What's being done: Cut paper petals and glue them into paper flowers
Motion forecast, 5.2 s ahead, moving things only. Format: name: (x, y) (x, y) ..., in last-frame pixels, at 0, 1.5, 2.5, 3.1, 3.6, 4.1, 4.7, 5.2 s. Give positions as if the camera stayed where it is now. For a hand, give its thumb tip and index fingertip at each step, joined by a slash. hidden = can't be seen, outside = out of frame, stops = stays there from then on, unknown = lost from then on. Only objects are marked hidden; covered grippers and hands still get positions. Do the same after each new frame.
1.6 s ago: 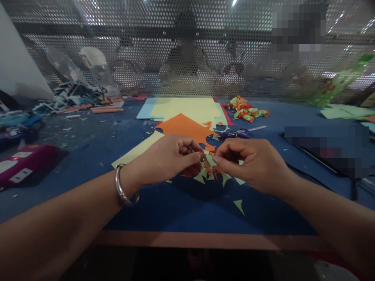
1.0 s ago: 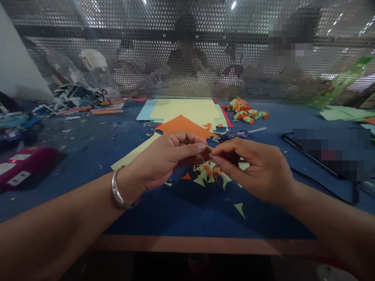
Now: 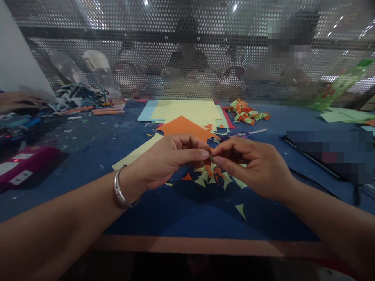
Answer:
green and orange paper flower: (210, 157) (212, 164) (214, 164) (213, 163) (211, 162) (213, 166) (211, 163) (207, 168)
left hand: (212, 155)/(209, 153) (214, 161)/(211, 163) (216, 171)/(217, 162) (214, 168)/(213, 161) (211, 164)/(210, 162) (212, 168)/(212, 167) (209, 162)/(209, 160) (205, 172)/(209, 167)
right hand: (214, 159)/(213, 160) (217, 164)/(213, 166) (219, 162)/(218, 166) (219, 163)/(217, 167) (218, 164)/(214, 166) (219, 165)/(218, 169) (219, 165)/(215, 169) (215, 174)/(209, 174)

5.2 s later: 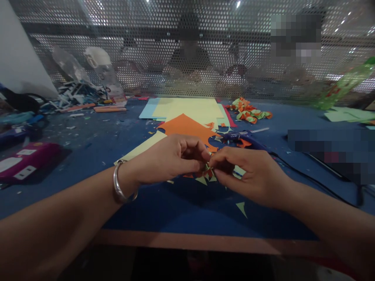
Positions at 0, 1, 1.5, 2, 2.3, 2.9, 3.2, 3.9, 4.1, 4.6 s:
green and orange paper flower: (209, 165) (207, 169) (217, 159) (218, 158) (218, 157) (218, 158) (215, 157) stops
left hand: (207, 169)/(211, 165) (209, 158)/(212, 157) (212, 162)/(214, 161) (211, 160)/(216, 158) (211, 160)/(218, 157) (211, 162)/(215, 159) (210, 162)/(213, 157) (209, 161)/(212, 159) (209, 162)/(212, 159) (206, 159)/(212, 159)
right hand: (217, 172)/(211, 172) (217, 176)/(206, 174) (222, 163)/(215, 157) (220, 159)/(215, 156) (221, 160)/(215, 156) (219, 161)/(214, 157) stops

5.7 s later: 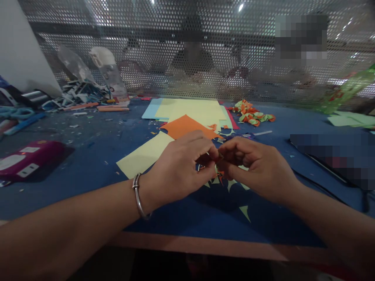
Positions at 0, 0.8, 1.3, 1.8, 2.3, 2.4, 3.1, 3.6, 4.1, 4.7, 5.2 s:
green and orange paper flower: (219, 160) (216, 160) (216, 161) (213, 160) (215, 159) (215, 160) (217, 162) (216, 157) (213, 154) (211, 150) (213, 149)
left hand: (209, 162)/(215, 162) (207, 167)/(213, 170) (208, 165)/(213, 167) (205, 166)/(210, 167) (206, 166)/(210, 167) (207, 165)/(211, 166) (210, 166)/(214, 166) (208, 161)/(213, 161) (207, 158)/(210, 155) (207, 154)/(207, 151) (207, 154)/(208, 153)
right hand: (218, 164)/(217, 160) (221, 168)/(220, 172) (224, 164)/(218, 169) (224, 165)/(219, 172) (223, 165)/(217, 170) (222, 165)/(217, 169) (222, 166)/(219, 169) (222, 160)/(217, 161) (218, 155)/(214, 155) (217, 151)/(212, 155) (220, 150)/(214, 153)

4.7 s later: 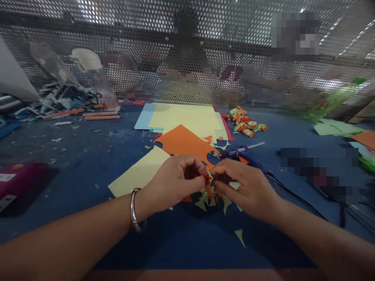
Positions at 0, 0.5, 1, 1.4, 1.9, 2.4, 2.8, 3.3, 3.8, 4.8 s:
green and orange paper flower: (209, 177) (211, 177) (211, 176) (211, 180) (201, 163) (201, 162) (201, 162) (202, 163) stops
left hand: (205, 182)/(205, 179) (205, 183)/(206, 181) (203, 179)/(205, 180) (205, 186)/(206, 186) (195, 166)/(195, 168) (194, 168)/(194, 170) stops
right hand: (215, 179)/(210, 182) (218, 177)/(212, 181) (216, 177)/(211, 180) (216, 180)/(213, 188) (240, 159)/(249, 156) (241, 160)/(250, 154) (239, 160)/(250, 153) (240, 159)/(250, 153) (240, 159)/(249, 154) (241, 159)/(251, 157)

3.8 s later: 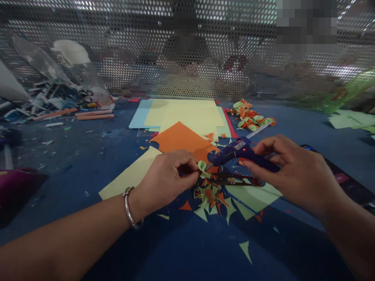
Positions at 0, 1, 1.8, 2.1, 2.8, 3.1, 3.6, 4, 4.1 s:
green and orange paper flower: (203, 169) (203, 169) (202, 169) (202, 169) (201, 167) (185, 141) (181, 154) (188, 165) (188, 164)
left hand: (194, 174)/(194, 177) (192, 174)/(194, 177) (193, 173)/(193, 177) (193, 173)/(193, 177) (191, 170)/(192, 173) (188, 146)/(180, 146) (180, 159)/(175, 155) (184, 168)/(181, 165) (184, 168)/(181, 165)
right hand: (246, 161)/(257, 156) (247, 161)/(258, 159) (248, 161)/(262, 162) (249, 161)/(263, 163) (249, 158)/(262, 160) (251, 154)/(267, 155) (245, 158)/(259, 158) (219, 188)/(218, 190) (216, 192)/(214, 193)

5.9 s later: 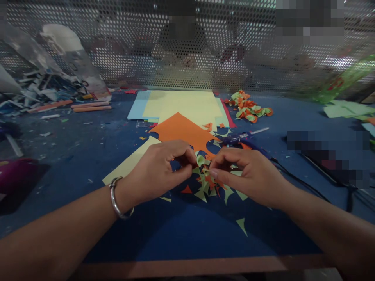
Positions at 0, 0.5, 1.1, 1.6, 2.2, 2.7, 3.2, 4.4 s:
green and orange paper flower: (200, 162) (203, 166) (202, 168) (202, 165) (202, 163) (202, 164) (202, 159) (207, 154)
left hand: (187, 165)/(194, 169) (188, 169)/(198, 172) (191, 171)/(196, 171) (195, 166)/(192, 163) (191, 168)/(194, 170) (190, 169)/(195, 171) (193, 161)/(192, 162) (200, 158)/(202, 150)
right hand: (212, 171)/(215, 179) (211, 174)/(214, 181) (209, 168)/(210, 175) (208, 173)/(207, 162) (211, 166)/(208, 165) (210, 166)/(208, 167) (215, 156)/(213, 154) (214, 154)/(214, 160)

